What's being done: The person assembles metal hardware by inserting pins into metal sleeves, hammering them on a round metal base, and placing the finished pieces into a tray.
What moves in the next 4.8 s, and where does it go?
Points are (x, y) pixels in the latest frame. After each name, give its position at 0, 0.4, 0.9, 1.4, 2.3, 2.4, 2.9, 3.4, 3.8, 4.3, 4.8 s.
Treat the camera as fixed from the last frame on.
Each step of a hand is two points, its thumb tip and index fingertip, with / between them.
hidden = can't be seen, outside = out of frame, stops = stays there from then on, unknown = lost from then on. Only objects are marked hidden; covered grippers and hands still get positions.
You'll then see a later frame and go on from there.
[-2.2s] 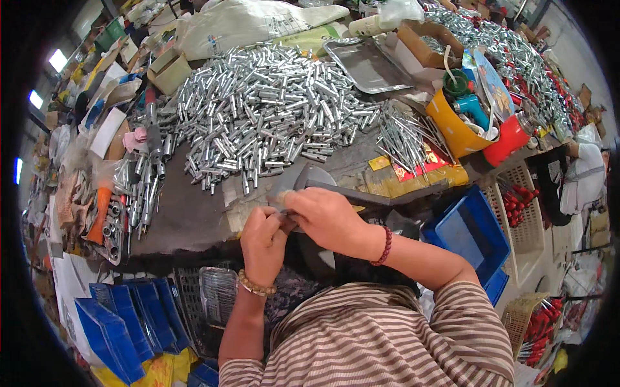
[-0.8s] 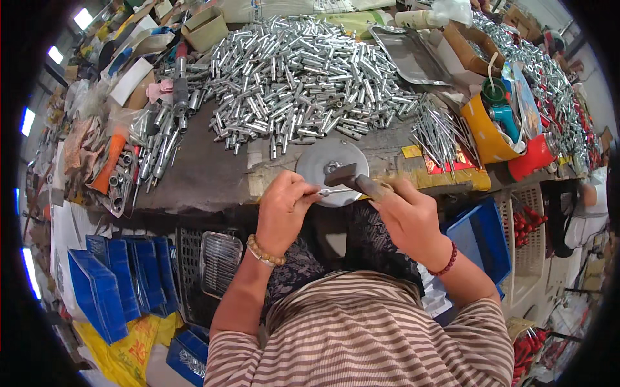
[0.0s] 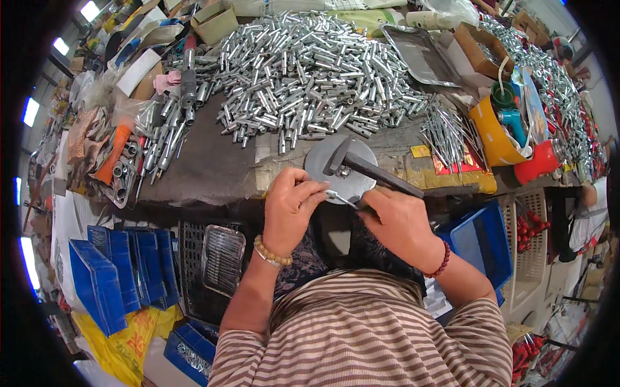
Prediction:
metal sleeve with attached pin: (334, 195) (331, 199) (250, 232) hidden hidden hidden hidden hidden hidden hidden hidden
silver metal sleeve: hidden hidden hidden hidden hidden (278, 141) (262, 153) (322, 186) (324, 187) (325, 187) (330, 188)
left hand: (320, 195)/(323, 183) (319, 203)/(304, 179) (247, 229)/(233, 220) (225, 252)/(216, 248) (274, 158)/(265, 144) (286, 152)/(277, 134) (262, 161)/(263, 134) (326, 193)/(321, 182) (322, 193)/(318, 183) (317, 191)/(320, 182) (324, 193)/(323, 184)
right hand: (363, 216)/(369, 206) (344, 238)/(346, 225) (370, 196)/(364, 177) (373, 197)/(368, 182) (341, 216)/(340, 202) (357, 205)/(358, 190) (427, 153)/(433, 149) (363, 187)/(364, 178) (367, 193)/(368, 190) (362, 190)/(365, 187) (363, 195)/(359, 192)

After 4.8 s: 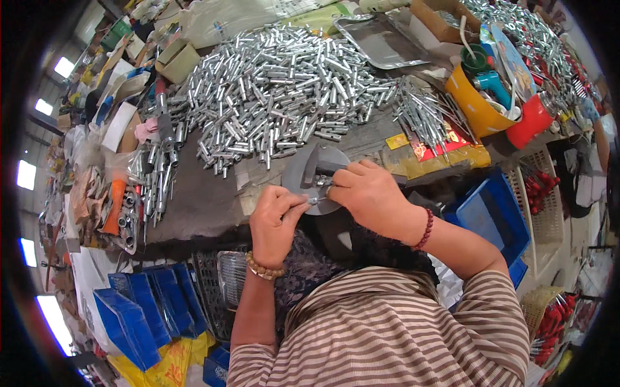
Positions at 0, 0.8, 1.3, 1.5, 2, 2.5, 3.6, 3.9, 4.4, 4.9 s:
dark-handled hammer: (330, 168) (330, 168) (330, 168) (330, 168) (330, 168) (330, 168) (330, 168) (336, 174) (336, 195) (327, 170)
long thin metal pin: (323, 198) (334, 198) (321, 203) hidden hidden hidden (337, 192) (338, 198) (341, 185) (333, 195)
right hand: (344, 202)/(339, 199) (378, 113)/(385, 109) (324, 190)/(319, 181) (307, 198)/(303, 188) (317, 201)/(310, 182) (316, 201)/(304, 182) (359, 173)/(355, 158) (354, 182)/(347, 163) (369, 207)/(342, 198) (352, 186)/(337, 170)

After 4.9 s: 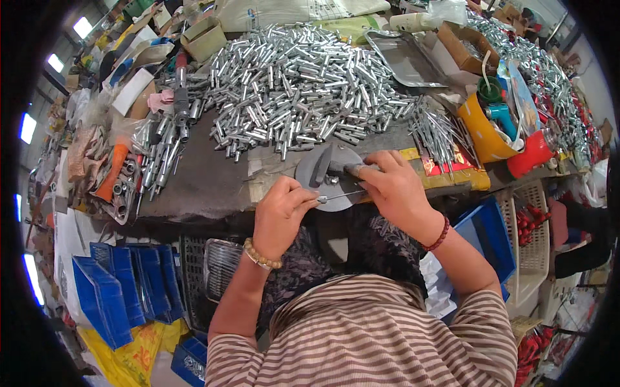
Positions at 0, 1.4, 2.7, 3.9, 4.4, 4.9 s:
long thin metal pin: hidden hidden hidden (412, 137) (339, 194) (335, 193)
left hand: (312, 203)/(314, 194) (233, 268)/(222, 266) (249, 153)/(234, 133) (310, 201)/(306, 191) stops
right hand: (365, 188)/(354, 171) (361, 195)/(353, 181) (348, 222)/(341, 214) (409, 144)/(410, 128) (361, 200)/(360, 194) (354, 198)/(353, 195)

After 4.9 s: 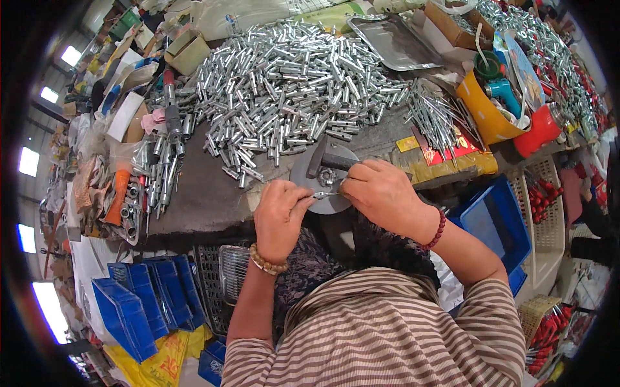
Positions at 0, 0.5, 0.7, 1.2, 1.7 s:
long thin metal pin: (332, 193) (327, 197) (342, 195) stops
right hand: (352, 196)/(351, 193) (347, 205)/(340, 199) (374, 160)/(375, 156) (389, 123)/(391, 108) (382, 129)/(376, 125)

